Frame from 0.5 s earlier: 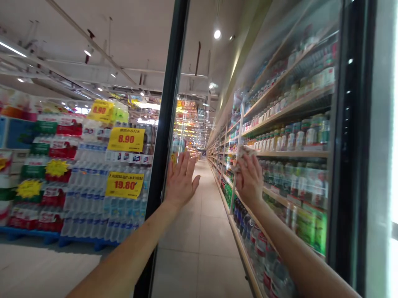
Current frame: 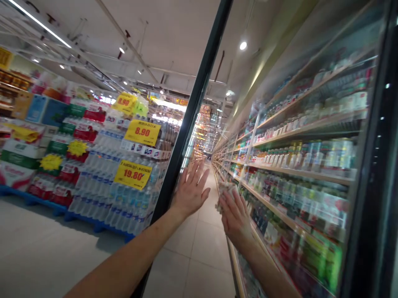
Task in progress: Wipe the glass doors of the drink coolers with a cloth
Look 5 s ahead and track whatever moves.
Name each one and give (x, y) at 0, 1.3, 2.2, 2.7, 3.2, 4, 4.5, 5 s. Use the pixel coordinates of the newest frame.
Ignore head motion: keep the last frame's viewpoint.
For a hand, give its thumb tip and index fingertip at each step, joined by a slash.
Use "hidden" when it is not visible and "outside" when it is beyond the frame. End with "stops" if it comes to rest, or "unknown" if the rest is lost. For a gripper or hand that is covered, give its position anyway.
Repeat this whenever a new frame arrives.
crumpled whitish cloth: (226, 196) (246, 230) (219, 210) (205, 179) (207, 209) (241, 222) (228, 271) (208, 219)
left hand: (208, 187)/(209, 170) (202, 230)/(201, 211) (214, 248)/(222, 228) (212, 192)/(213, 177) (210, 235)/(216, 225) (235, 240)/(244, 235) (217, 279)/(225, 276) (204, 242)/(214, 233)
right hand: (230, 206)/(223, 193) (243, 245)/(241, 227) (214, 240)/(223, 220) (264, 206)/(275, 192) (259, 207)/(262, 194) (257, 210)/(261, 194) (262, 213)/(265, 198) (262, 215)/(266, 201)

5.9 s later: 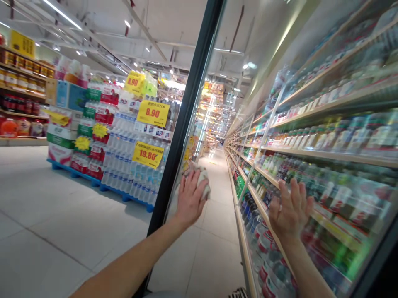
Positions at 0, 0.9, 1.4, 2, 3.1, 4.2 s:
crumpled whitish cloth: (199, 182) (242, 177) (226, 154) (244, 174) (241, 161) (239, 144)
left hand: (204, 196)/(208, 183) (235, 189)/(246, 178) (234, 176)/(237, 162) (240, 186)/(249, 176) (240, 174)/(248, 164) (240, 159)/(249, 148)
right hand: (273, 197)/(281, 182) (273, 197)/(281, 182) (273, 196)/(282, 182) (272, 194)/(277, 181) (267, 189)/(272, 177) (269, 192)/(275, 177)

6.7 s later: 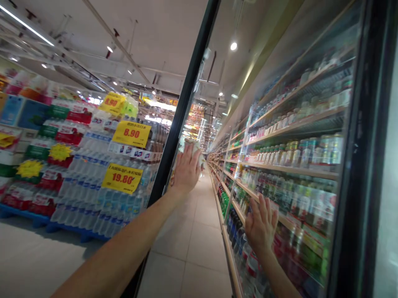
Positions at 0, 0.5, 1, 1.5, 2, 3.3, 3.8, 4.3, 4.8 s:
crumpled whitish cloth: (194, 155) (195, 177) (208, 205) (199, 196) (202, 192) (282, 189) (293, 187) (283, 189) (249, 199)
left hand: (202, 168)/(203, 155) (196, 193)/(201, 180) (203, 215)/(211, 205) (201, 216)/(208, 205) (201, 211)/(209, 200) unknown
right hand: (250, 213)/(252, 199) (249, 213)/(252, 199) (249, 213)/(252, 199) (250, 214)/(252, 199) (249, 214)/(252, 199) (263, 195)/(265, 184) (271, 197)/(273, 181) (269, 200)/(270, 184) (256, 212)/(252, 196)

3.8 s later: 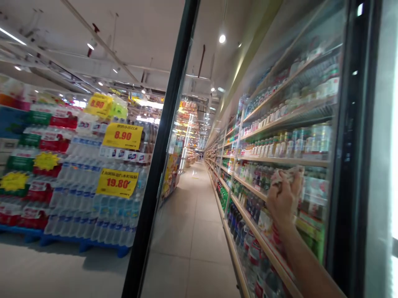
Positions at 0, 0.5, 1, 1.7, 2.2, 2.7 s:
crumpled whitish cloth: (287, 178) (278, 180) (246, 193) (285, 210) (263, 202) (252, 209)
right hand: (267, 189)/(268, 174) (266, 192)/(265, 176) (254, 205)/(249, 190) (275, 213)/(278, 203) (260, 213)/(261, 200) (254, 217)/(254, 204)

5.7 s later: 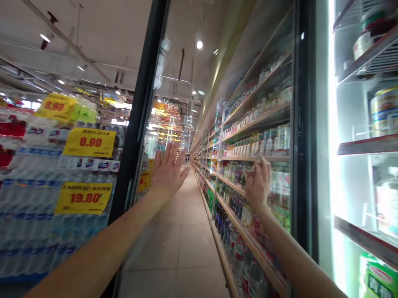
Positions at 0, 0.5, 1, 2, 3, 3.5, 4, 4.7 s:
crumpled whitish cloth: (256, 171) (241, 162) (210, 158) (203, 135) (184, 187) (201, 165) (227, 174) (248, 176)
left hand: (187, 167)/(187, 150) (186, 169)/(185, 153) (185, 169)/(185, 153) (156, 155)/(155, 139) (162, 176)/(164, 160) (167, 182)/(166, 165) (168, 182)/(166, 164) (171, 184)/(166, 164)
right hand: (251, 176)/(254, 163) (241, 172)/(239, 159) (216, 162)/(209, 153) (199, 145)/(199, 133) (192, 190)/(181, 182) (198, 180)/(193, 169) (227, 185)/(227, 171) (243, 188)/(247, 174)

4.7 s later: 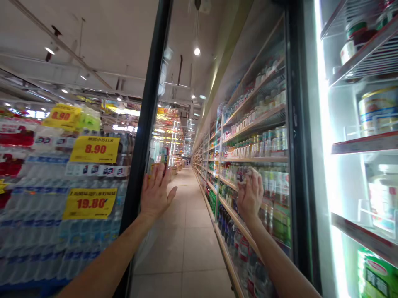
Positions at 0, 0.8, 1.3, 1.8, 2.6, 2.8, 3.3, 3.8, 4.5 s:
crumpled whitish cloth: (247, 176) (241, 186) (226, 200) (248, 193) (235, 198) (240, 200) (222, 211) (258, 210) (205, 193)
left hand: (175, 186)/(170, 168) (175, 187)/(170, 168) (173, 192)/(169, 174) (174, 201)/(169, 183) (173, 203)/(169, 186) (173, 204)/(169, 187) (173, 204)/(170, 188) (174, 205)/(169, 188) (170, 207)/(168, 190)
right hand: (243, 188)/(246, 175) (237, 196)/(239, 184) (227, 203)/(224, 191) (239, 202)/(241, 190) (230, 208)/(229, 194) (235, 210)/(237, 196) (224, 220)/(223, 206) (251, 217)/(254, 204) (207, 199)/(204, 187)

